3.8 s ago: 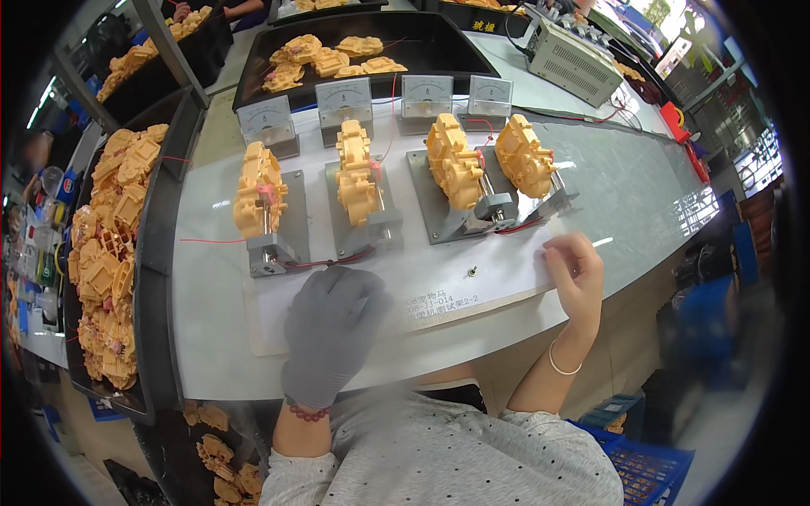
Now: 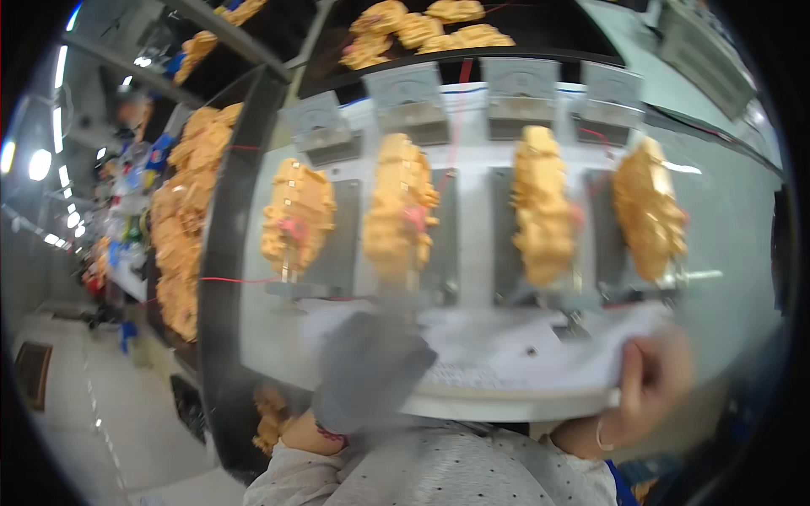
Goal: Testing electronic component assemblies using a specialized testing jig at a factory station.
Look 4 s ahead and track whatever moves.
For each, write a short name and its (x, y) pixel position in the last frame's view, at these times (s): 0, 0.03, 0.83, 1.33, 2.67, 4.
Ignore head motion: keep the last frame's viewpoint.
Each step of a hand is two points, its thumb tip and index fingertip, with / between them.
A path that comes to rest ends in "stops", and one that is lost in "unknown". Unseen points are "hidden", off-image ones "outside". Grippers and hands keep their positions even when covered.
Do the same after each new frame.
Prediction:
yellow plastic gearbox: (400, 210) (400, 210) (380, 165) (169, 139) hidden hidden
left hand: (418, 355)/(415, 357) (414, 347)/(414, 352) (447, 267)/(416, 205) (148, 124)/(143, 124) (707, 213)/(663, 157) unknown
right hand: (633, 347)/(641, 350) (631, 345)/(639, 350) (380, 360)/(413, 295) (474, 356)/(536, 291) (658, 312)/(691, 268) (661, 311)/(699, 275)

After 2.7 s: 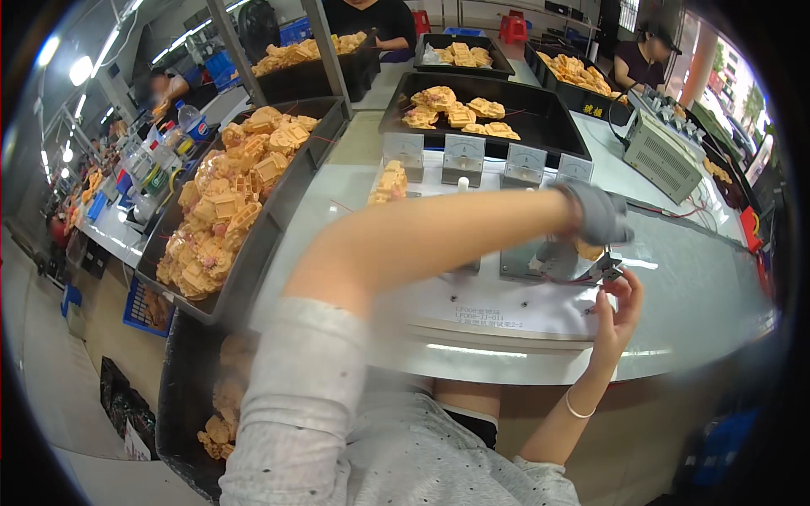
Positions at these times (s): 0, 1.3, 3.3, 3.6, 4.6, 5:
yellow plastic gearbox: (589, 240) (545, 16) hidden hidden hidden hidden
yellow plastic gearbox: hidden hidden hidden hidden (215, 373) (254, 269)
left hand: (621, 228)/(599, 210) (530, 22)/(529, 15) (254, 396)/(251, 388) (276, 407)/(257, 393) (208, 380)/(209, 364) (226, 280)/(248, 267)
right hand: (599, 295)/(618, 269) (601, 293)/(623, 268) (385, 304)/(395, 241) (382, 308)/(388, 247) (379, 306)/(383, 241) (380, 299)/(381, 240)

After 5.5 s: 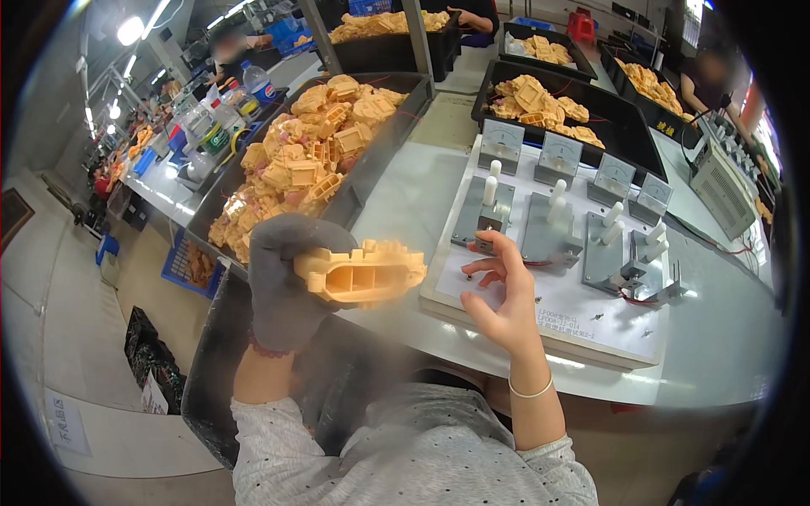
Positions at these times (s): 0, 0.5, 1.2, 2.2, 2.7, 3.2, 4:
yellow plastic gearbox: (362, 273) (467, 163) (488, 186) stops
yellow plastic gearbox: hidden hidden hidden (290, 378) (316, 318) (515, 187) (536, 216)
left hand: (366, 300)/(308, 227) (481, 140)/(487, 138) (353, 318)/(363, 299) (298, 388)/(282, 378) (306, 337)/(289, 308) (543, 172)/(544, 159) (563, 197)/(550, 191)
right hand: (472, 297)/(483, 237) (465, 299)/(478, 237) (547, 290)/(576, 248) (573, 297)/(593, 261) (557, 306)/(571, 261) (537, 307)/(553, 265) (537, 313)/(557, 268)

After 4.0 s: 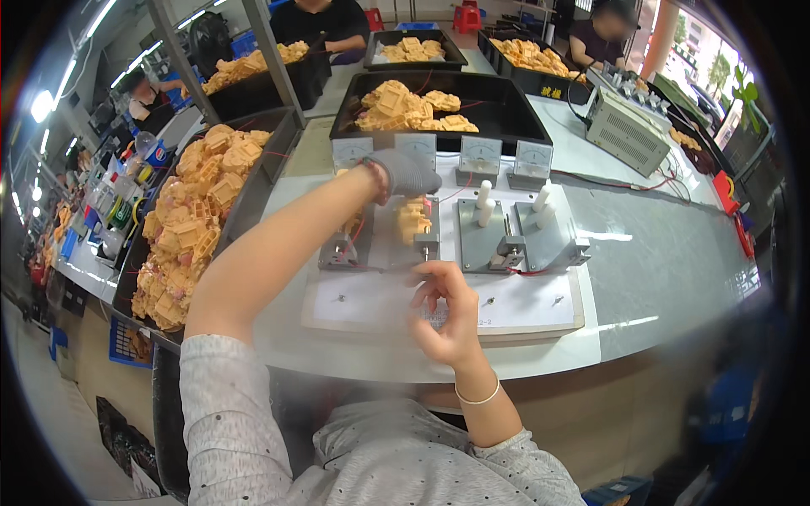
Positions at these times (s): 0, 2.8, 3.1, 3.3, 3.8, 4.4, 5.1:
yellow plastic gearbox: hidden (217, 434) (279, 275) (306, 226) (386, 192) (475, 181) (480, 208)
left hand: (428, 189)/(416, 187) (184, 400)/(188, 406) (227, 290)/(254, 253) (267, 216)/(309, 201) (363, 157)/(382, 151) (512, 203)/(481, 184) (270, 469)/(288, 459)
right hand: (413, 314)/(418, 265) (497, 283)/(512, 259) (491, 279)/(504, 255) (487, 284)/(500, 260) (478, 284)/(492, 261) (476, 291)/(491, 266) (572, 272)/(601, 247)

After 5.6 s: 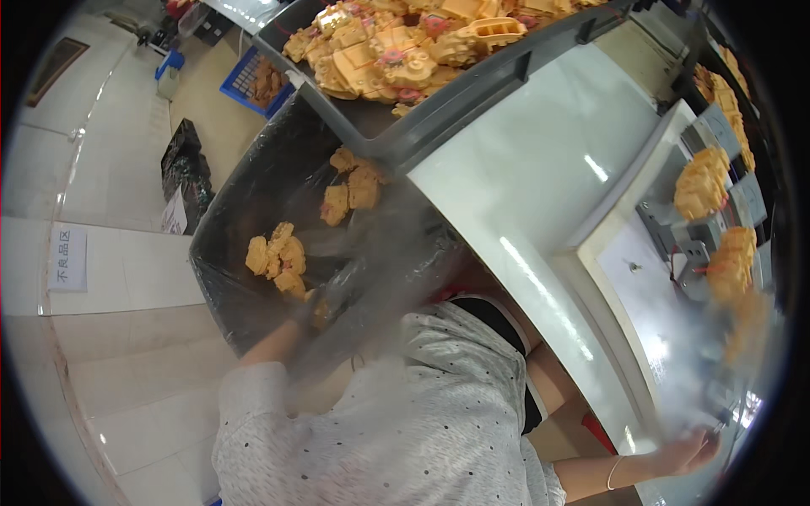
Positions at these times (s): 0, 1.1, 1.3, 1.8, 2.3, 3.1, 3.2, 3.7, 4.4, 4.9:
yellow plastic gearbox: (747, 326) (747, 326) (747, 326) (747, 326) (747, 326) (747, 326) (747, 326) (747, 326) (747, 326) (753, 303)
yellow plastic gearbox: hidden (722, 430) (757, 353) (727, 355) (738, 365) stops
right hand: (706, 430)/(716, 430) (683, 413)/(705, 409) (685, 411)/(705, 409) (686, 409)/(708, 406) (671, 410)/(670, 418) (657, 380)/(660, 389) (655, 383)/(659, 392) (651, 399)/(660, 395) (668, 388)/(688, 385) (677, 386)/(699, 376)

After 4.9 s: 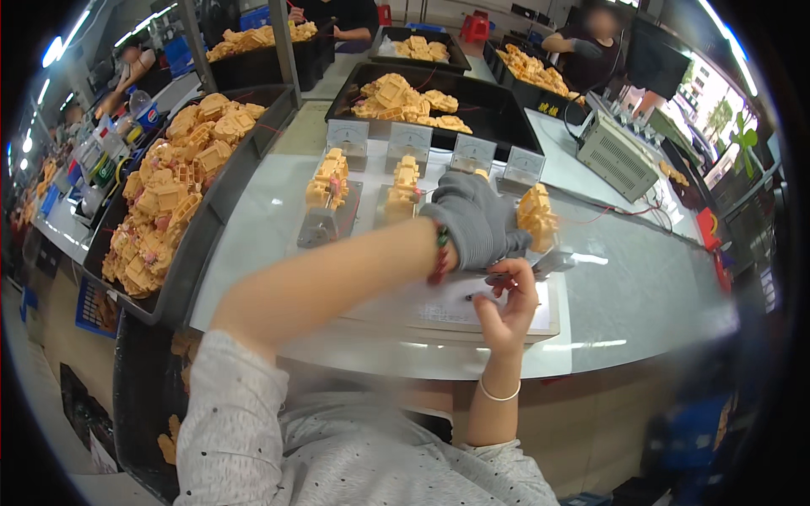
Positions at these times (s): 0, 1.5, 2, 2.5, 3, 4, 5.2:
yellow plastic gearbox: (478, 183) (480, 209) stops
left hand: (515, 243)/(490, 215) (479, 307)/(471, 299) (465, 316)/(462, 306) (330, 286)/(322, 281) (325, 287)/(320, 282) (335, 289)/(325, 285) (332, 288)/(325, 285)
right hand: (483, 299)/(494, 273) (553, 305)/(553, 312) (552, 309)/(551, 312) (464, 323)/(470, 309) (409, 308)/(413, 296) (413, 312)/(416, 300) unknown

